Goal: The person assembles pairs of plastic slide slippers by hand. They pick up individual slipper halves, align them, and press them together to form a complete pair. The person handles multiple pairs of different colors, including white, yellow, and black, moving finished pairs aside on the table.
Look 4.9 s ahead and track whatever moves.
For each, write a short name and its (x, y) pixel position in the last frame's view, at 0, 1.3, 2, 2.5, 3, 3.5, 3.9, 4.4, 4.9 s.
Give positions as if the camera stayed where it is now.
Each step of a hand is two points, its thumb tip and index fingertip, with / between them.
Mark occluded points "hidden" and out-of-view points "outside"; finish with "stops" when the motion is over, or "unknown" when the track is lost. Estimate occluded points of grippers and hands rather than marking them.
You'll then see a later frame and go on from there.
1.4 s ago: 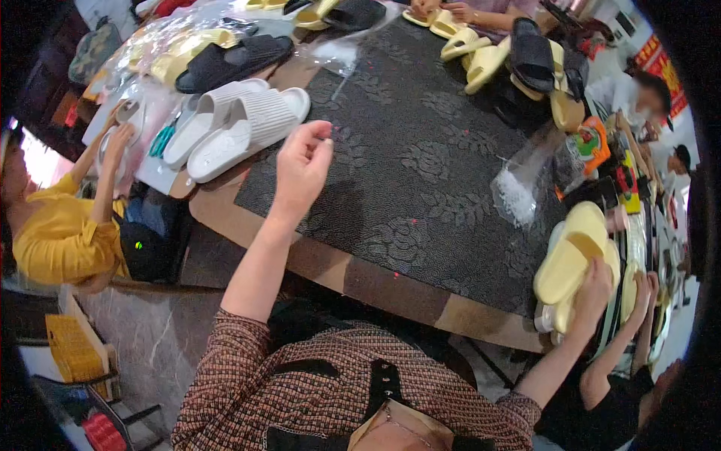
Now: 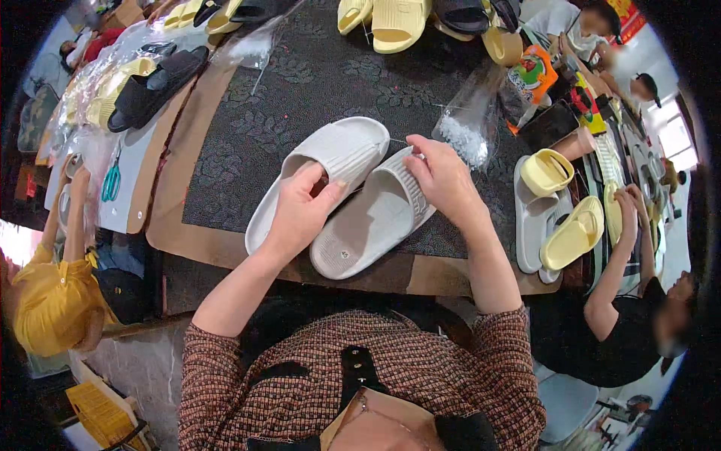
white ribbed slide slipper, left foot: (315, 180) (332, 223) (332, 223) (332, 223) (332, 223) (332, 223) (332, 223) (364, 219) (368, 222)
white ribbed slide slipper, right foot: (374, 216) (392, 229) (392, 229) (392, 229) (392, 229) (392, 229) (392, 229) (427, 228) (431, 224)
thin clear plastic loop fastener: (397, 141) (374, 135) (366, 142) (368, 145) (363, 143) hidden hidden hidden hidden
left hand: (343, 186)/(341, 170) (319, 191)/(317, 173) (352, 148)/(351, 145) (359, 145)/(359, 142) (357, 146)/(356, 146) (315, 133)/(316, 126) (307, 144)/(308, 138) (305, 142)/(310, 143) (303, 143)/(309, 145)
right hand: (412, 161)/(414, 140) (391, 132)/(390, 130) (381, 146)/(380, 140) (375, 153)/(376, 150) (374, 154)/(375, 147) (396, 156)/(395, 147) (363, 249)/(356, 216) (388, 236)/(390, 223) (401, 226)/(405, 225)

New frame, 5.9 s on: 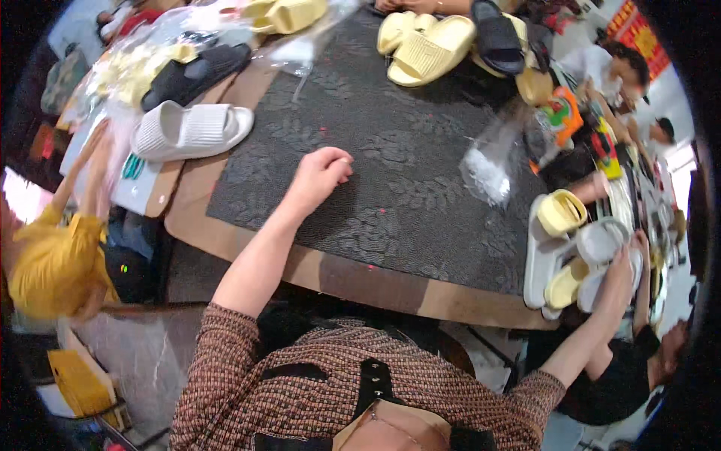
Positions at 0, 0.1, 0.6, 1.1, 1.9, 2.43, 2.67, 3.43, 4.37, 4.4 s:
white ribbed slide slipper, left foot: (171, 129) (171, 129) (165, 133) (292, 155) (306, 187) (317, 174) (315, 175) (340, 213) (333, 211) (333, 211)
white ribbed slide slipper, right foot: (212, 131) (212, 131) (211, 130) (351, 198) (367, 221) (395, 215) (394, 223) (419, 223) (389, 224) (389, 224)
left hand: (346, 161)/(349, 160) (347, 160)/(350, 160) (194, 121)/(180, 113) (331, 197)/(329, 166) (295, 192)/(270, 150) (293, 194)/(271, 138) (286, 186)/(257, 135) (325, 192)/(340, 148) (366, 251)/(378, 233) (366, 251)/(378, 231)
right hand: (620, 251)/(627, 242) (621, 256)/(627, 245) (614, 248)/(618, 238) (443, 230)/(445, 203) (418, 227)/(413, 217) (451, 229)/(448, 210) (459, 242)/(458, 221) (486, 127)/(484, 111) (474, 191)/(472, 187) (472, 192)/(470, 188)

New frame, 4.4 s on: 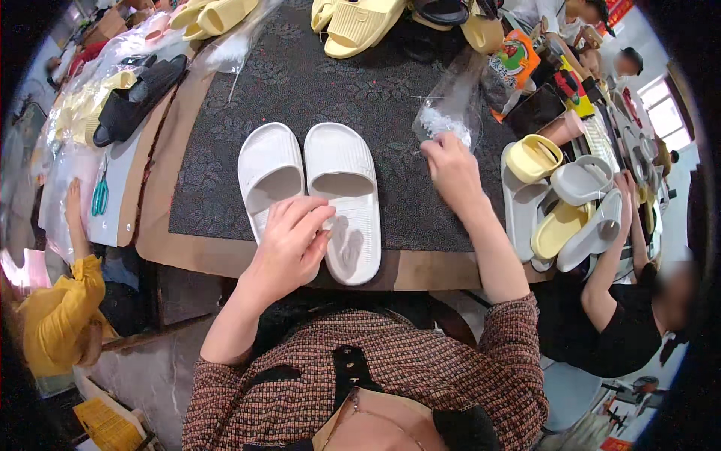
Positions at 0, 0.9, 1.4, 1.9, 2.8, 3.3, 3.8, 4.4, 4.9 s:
white ribbed slide slipper, left foot: (277, 196) (277, 196) (277, 196) (277, 196) (277, 196) (274, 205) (274, 205) (278, 205) (285, 215)
thin clear plastic loop fastener: (424, 148) (332, 199) (380, 200) (293, 304) (335, 183) (357, 127) (313, 124) (266, 123) (312, 99)
left hand: (323, 234)/(330, 212) (288, 215)/(294, 207) (265, 235)/(268, 228) (261, 249)/(269, 240) (303, 221)/(282, 184) (316, 202)/(288, 173) (324, 201)/(293, 169) (324, 200)/(294, 164) (288, 188)/(285, 172)
right hand: (431, 152)/(428, 148) (366, 206)/(360, 188) (383, 268)/(373, 253) (352, 318)/(336, 306) (355, 223)/(348, 212) (378, 136)/(377, 132) (347, 116)/(348, 116) (273, 127)/(276, 129) (318, 94)/(314, 100)

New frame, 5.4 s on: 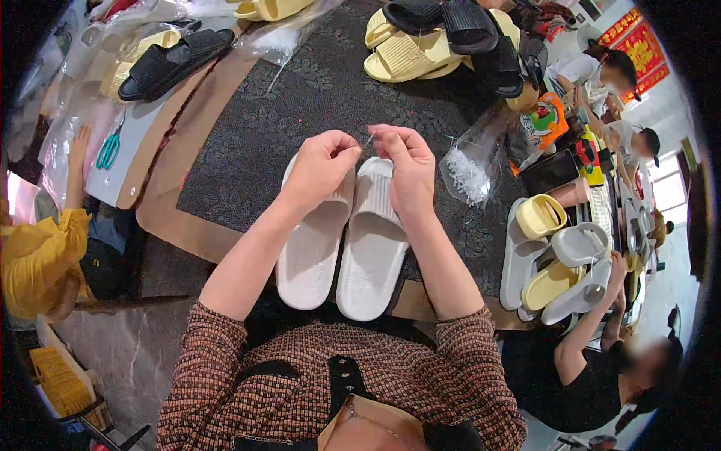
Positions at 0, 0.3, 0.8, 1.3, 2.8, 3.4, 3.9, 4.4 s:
thin clear plastic loop fastener: (367, 142) (366, 138) (363, 142) (359, 144) (358, 149) (356, 147) (354, 148) (360, 151)
right hand: (390, 130)/(379, 130) (378, 142)/(368, 138) (367, 151)/(366, 144) (362, 155)/(361, 149) (364, 156)/(363, 152) stops

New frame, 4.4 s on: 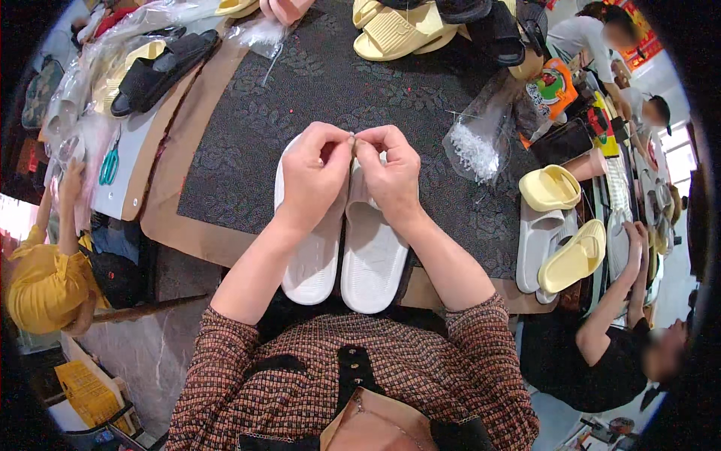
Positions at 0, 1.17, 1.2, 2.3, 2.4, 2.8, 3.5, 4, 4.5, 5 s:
white ribbed slide slipper, left foot: (311, 220) (311, 220) (311, 220) (316, 215) (335, 222) (546, 221) (585, 227) stops
white ribbed slide slipper, right foot: (376, 230) (376, 230) (376, 230) (385, 209) (396, 200) (595, 218) (610, 265) stops
white ribbed slide slipper, left foot: hidden (150, 125) (150, 125) (171, 114) (168, 117) (194, 109) (278, 137) (291, 165) (304, 190) (309, 207)
white ribbed slide slipper, right foot: hidden (184, 163) (184, 163) (195, 150) (195, 151) (215, 151) (339, 177) (350, 202) (367, 221) (378, 223)
thin clear plastic loop fastener: (351, 136) (347, 153) (347, 154) hidden hidden hidden hidden hidden hidden hidden
left hand: (347, 140)/(346, 138) (341, 153)/(340, 151) (341, 154)/(340, 152) (167, 146)/(158, 127) (170, 141)/(165, 125) (170, 133)/(168, 135) (296, 143)/(285, 144) (323, 179)/(316, 171) (338, 211)/(335, 192) (336, 218)/(339, 198)
right hand: (359, 143)/(360, 139) (355, 155)/(354, 151) (355, 156)/(353, 152) (355, 214)/(353, 199) (372, 215)/(373, 206) (577, 224)/(578, 228) (508, 191)/(507, 180) (415, 165)/(414, 158) (399, 147)/(402, 142) (405, 134)/(406, 131)

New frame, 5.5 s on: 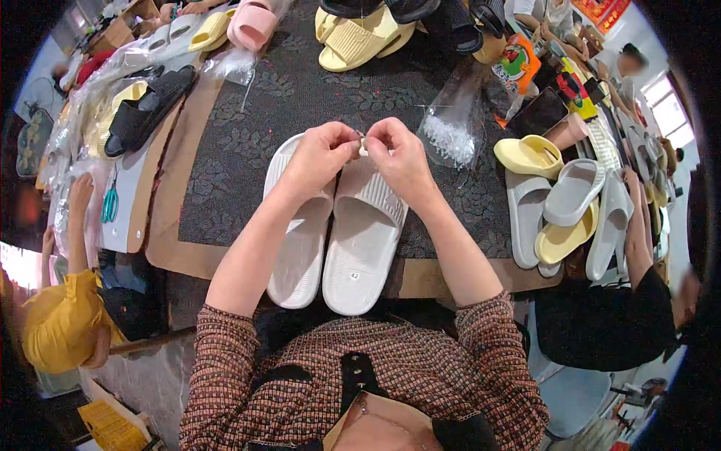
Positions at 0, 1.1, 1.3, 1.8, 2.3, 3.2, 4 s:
right hand: (369, 141)/(371, 137) (365, 153)/(365, 150) (367, 154)/(366, 150) (364, 153)/(364, 149) (365, 155)/(365, 150) (368, 153)/(367, 147) (452, 139)/(454, 133)

